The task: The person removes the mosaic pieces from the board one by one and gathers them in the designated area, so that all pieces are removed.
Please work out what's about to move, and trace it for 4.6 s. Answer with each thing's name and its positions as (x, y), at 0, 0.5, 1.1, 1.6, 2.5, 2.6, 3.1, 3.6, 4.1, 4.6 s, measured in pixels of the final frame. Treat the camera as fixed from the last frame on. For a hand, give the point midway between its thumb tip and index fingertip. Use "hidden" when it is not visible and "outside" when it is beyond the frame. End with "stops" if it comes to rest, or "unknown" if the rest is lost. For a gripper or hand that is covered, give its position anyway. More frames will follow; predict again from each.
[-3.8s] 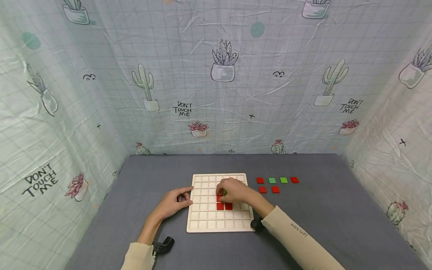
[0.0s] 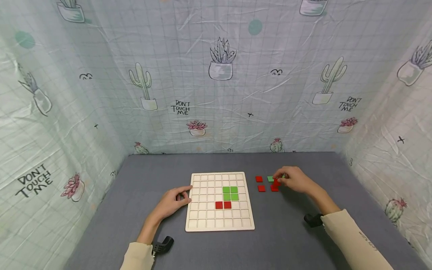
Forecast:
red square mosaic tile: (276, 183) (284, 185) stops
right hand: (275, 180) (282, 182) (283, 186) (284, 188) (285, 189) (285, 189) (285, 187) (275, 183) (262, 183) (251, 186)

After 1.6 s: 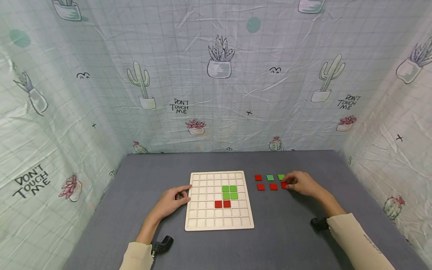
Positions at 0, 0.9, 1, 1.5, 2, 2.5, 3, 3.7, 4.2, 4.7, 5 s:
right hand: (283, 186) (284, 187) (284, 187) (284, 185) (274, 182) (262, 182) (250, 184) (239, 188) (232, 189) (221, 196) (216, 198)

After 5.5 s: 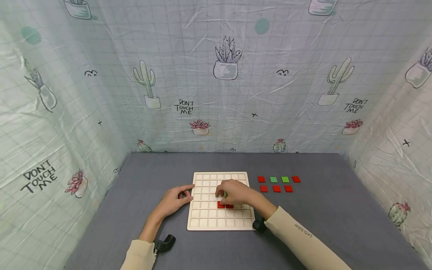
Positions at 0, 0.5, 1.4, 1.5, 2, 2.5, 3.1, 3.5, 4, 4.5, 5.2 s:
red square mosaic tile: (221, 205) (221, 204) (221, 204) (221, 205) (221, 204) (233, 197) (264, 189) (293, 185) (301, 187) stops
right hand: (217, 202) (218, 206) (218, 206) (218, 205) (218, 202) (230, 195) (263, 189) (288, 185) (300, 187) stops

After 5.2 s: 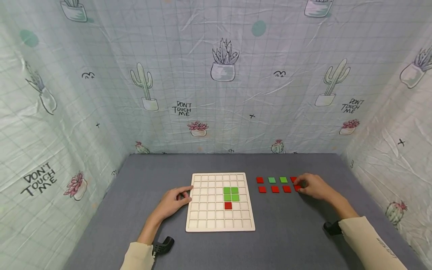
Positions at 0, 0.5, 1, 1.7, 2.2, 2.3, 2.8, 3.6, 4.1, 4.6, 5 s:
right hand: (296, 190) (296, 190) (285, 189) (250, 193) (230, 198) (228, 199) (227, 201) (228, 204) stops

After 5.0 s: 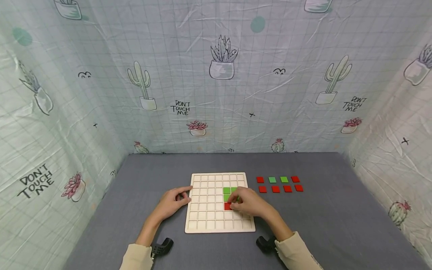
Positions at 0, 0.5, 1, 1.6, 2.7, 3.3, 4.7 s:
red square mosaic tile: (228, 206) (228, 206) (228, 207) (236, 200) (269, 192) (266, 198) (265, 199)
right hand: (228, 206) (229, 205) (228, 206) (236, 200) (269, 191) (266, 198) (257, 192)

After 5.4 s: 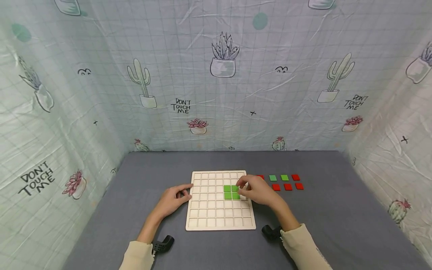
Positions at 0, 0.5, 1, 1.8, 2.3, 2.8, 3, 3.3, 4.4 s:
green square mosaic tile: (236, 196) (236, 196) (235, 196) (235, 197) (239, 195) (246, 192) (249, 192) (255, 193) (269, 191)
right hand: (236, 191) (230, 194) (234, 197) (234, 195) (238, 191) (245, 192) (249, 192) (255, 190) (269, 189)

